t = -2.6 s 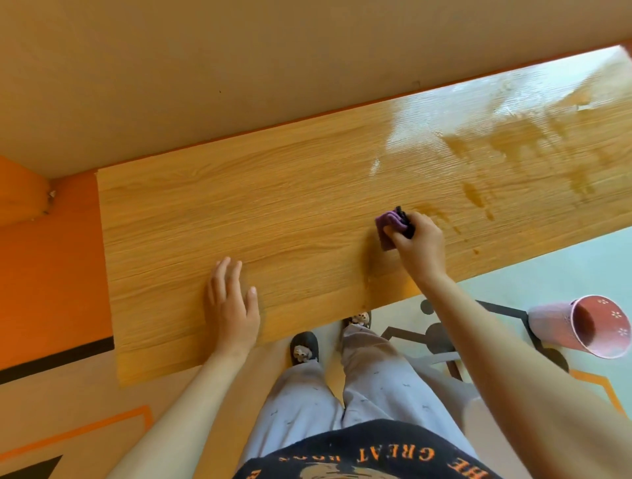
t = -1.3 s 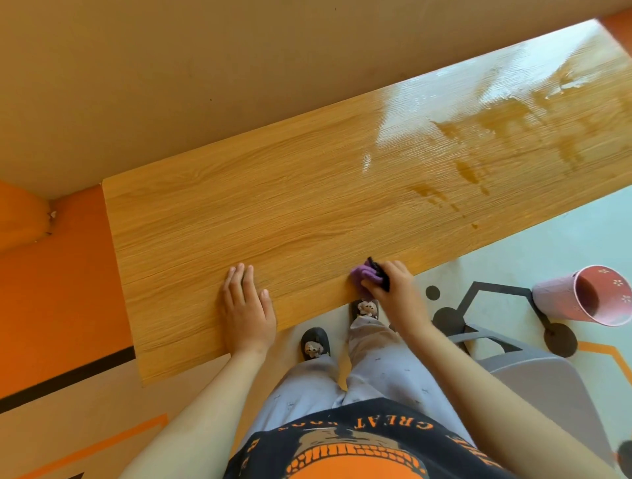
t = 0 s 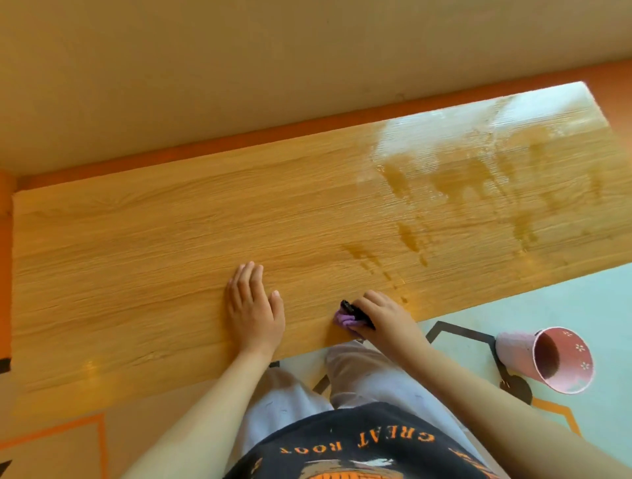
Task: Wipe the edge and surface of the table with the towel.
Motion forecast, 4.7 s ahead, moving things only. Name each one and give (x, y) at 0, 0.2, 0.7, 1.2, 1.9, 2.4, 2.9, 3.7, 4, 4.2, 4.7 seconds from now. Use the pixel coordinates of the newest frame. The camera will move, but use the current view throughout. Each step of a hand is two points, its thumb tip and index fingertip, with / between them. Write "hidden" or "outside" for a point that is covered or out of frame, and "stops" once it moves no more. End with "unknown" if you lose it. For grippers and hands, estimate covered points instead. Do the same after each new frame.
purple and black towel: (352, 317) (345, 272) (367, 272) (370, 227) (457, 271) (353, 324) (478, 289) (461, 252) (464, 250) (384, 252) (485, 222)
left hand: (271, 292)/(258, 270) (272, 291)/(259, 268) (273, 290)/(259, 268) (273, 290)/(259, 269) (274, 292)/(259, 271) (275, 292)/(259, 269) (281, 284)/(267, 261) (322, 252)/(304, 230) stops
right hand: (344, 324)/(356, 314) (342, 277)/(348, 267) (360, 279)/(368, 271) (368, 230)/(369, 217) (451, 275)/(462, 271) (348, 328)/(357, 320) (477, 289)/(488, 288) (458, 255)/(465, 251) (461, 252)/(469, 250) (378, 255)/(387, 250) (484, 225)/(492, 222)

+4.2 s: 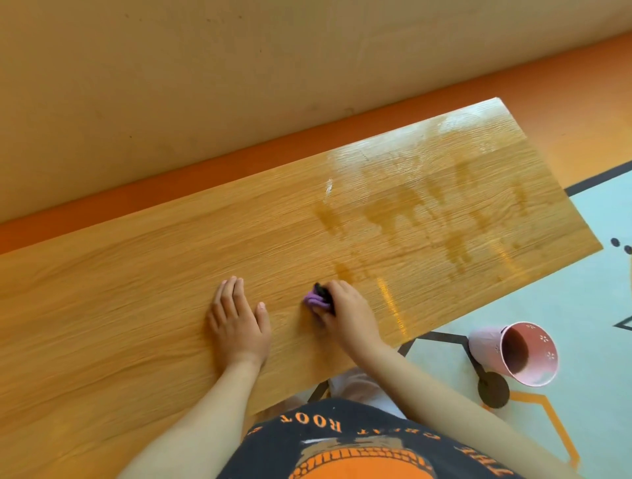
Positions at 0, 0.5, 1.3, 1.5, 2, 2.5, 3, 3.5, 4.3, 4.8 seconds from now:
purple and black towel: (319, 299) (419, 251) (414, 251) (337, 267) (399, 229) (304, 259) (415, 207) (320, 216) (301, 210) (373, 179)
right hand: (313, 304)/(322, 295) (418, 254)/(426, 250) (411, 256)/(420, 250) (331, 273)/(340, 266) (396, 235)/(401, 227) (297, 262)/(307, 254) (413, 211)/(421, 204) (317, 220)/(321, 212) (298, 212)/(303, 206) (371, 183)/(378, 175)

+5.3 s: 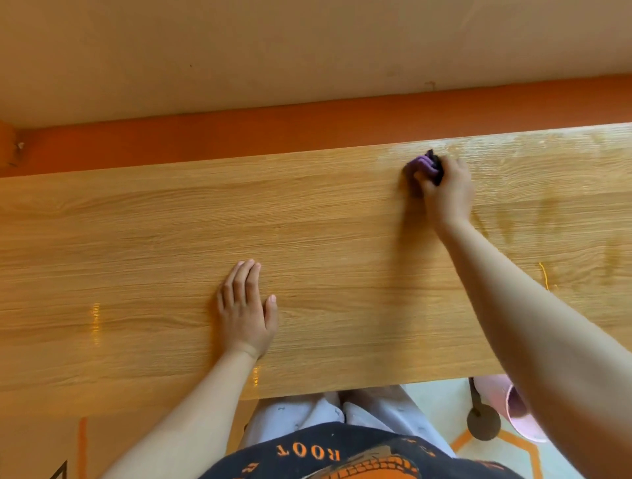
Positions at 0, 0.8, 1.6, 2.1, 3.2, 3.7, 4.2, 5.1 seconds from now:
purple and black towel: (424, 170) (371, 165) (456, 160) (538, 132) (506, 165) (485, 314) (488, 263) (556, 350)
left hand: (270, 296)/(255, 268) (309, 289)/(288, 262) (378, 285)/(356, 262) (377, 287)/(356, 262) (377, 287)/(355, 261) (378, 287)/(358, 262) (389, 282)/(358, 263) (389, 282)/(359, 261)
right hand: (422, 174)/(431, 166) (370, 166)/(375, 159) (455, 161)/(459, 157) (540, 137)/(547, 125) (504, 168)/(511, 162) (484, 323)/(477, 307) (481, 266)/(490, 263) (551, 354)/(557, 350)

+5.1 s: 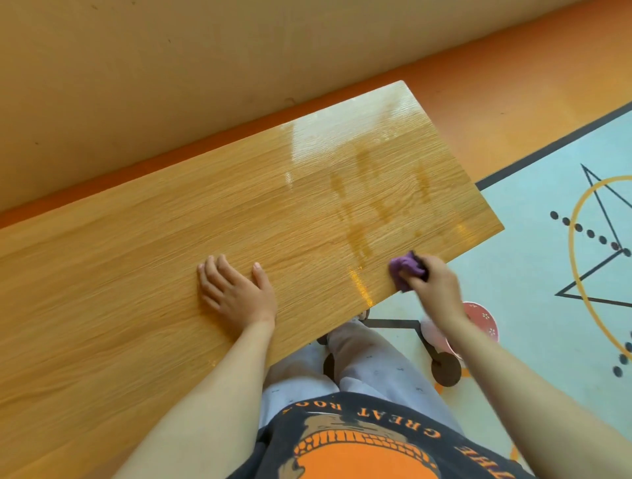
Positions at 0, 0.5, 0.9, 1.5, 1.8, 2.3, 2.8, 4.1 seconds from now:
purple and black towel: (407, 269) (348, 288) (444, 227) (353, 238) (441, 195) (337, 215) (370, 192) (381, 134)
right hand: (404, 274)/(409, 269) (345, 294)/(350, 289) (438, 228)/(449, 225) (350, 242)/(356, 236) (439, 194)/(448, 194) (335, 220)/(344, 216) (366, 194)/(375, 193) (378, 136)/(383, 133)

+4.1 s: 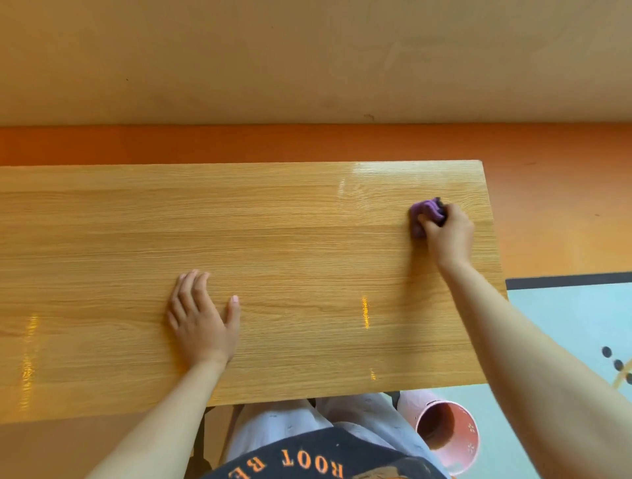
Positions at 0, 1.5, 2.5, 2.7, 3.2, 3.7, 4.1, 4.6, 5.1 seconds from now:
purple and black towel: (428, 214) (374, 165) (441, 158) (427, 174) (438, 210) (445, 253) (458, 366) (433, 367) (516, 366)
left hand: (231, 297)/(204, 278) (352, 275)/(337, 250) (356, 274)/(339, 249) stops
right hand: (424, 215)/(432, 213) (371, 166)/(378, 166) (439, 160)/(438, 154) (425, 177)/(431, 173) (437, 216)/(437, 207) (441, 258)/(446, 251) (457, 370)/(460, 367) (429, 368)/(435, 374) (510, 370)/(516, 370)

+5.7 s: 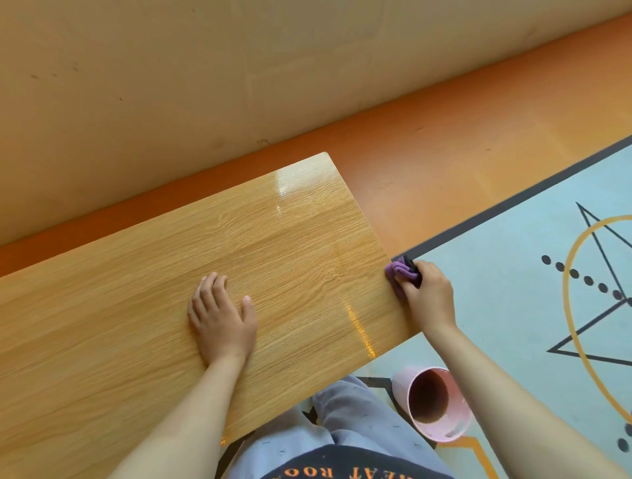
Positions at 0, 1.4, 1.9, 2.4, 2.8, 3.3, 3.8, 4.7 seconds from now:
purple and black towel: (402, 274) (368, 212) (302, 211) (306, 169) (336, 155) (344, 257) (288, 332) (260, 348)
left hand: (244, 299)/(221, 282) (242, 299)/(221, 283) (242, 298)/(221, 283) (243, 299)/(221, 284) (243, 298)/(222, 283) (244, 299)/(224, 284) (168, 347)/(169, 329) (145, 426)/(121, 399)
right hand: (400, 273)/(406, 276) (364, 213)/(371, 214) (300, 215)/(305, 212) (304, 170)/(309, 168) (336, 158)/(340, 157) (341, 261)/(345, 260) (288, 334)/(292, 331) (261, 352)/(267, 351)

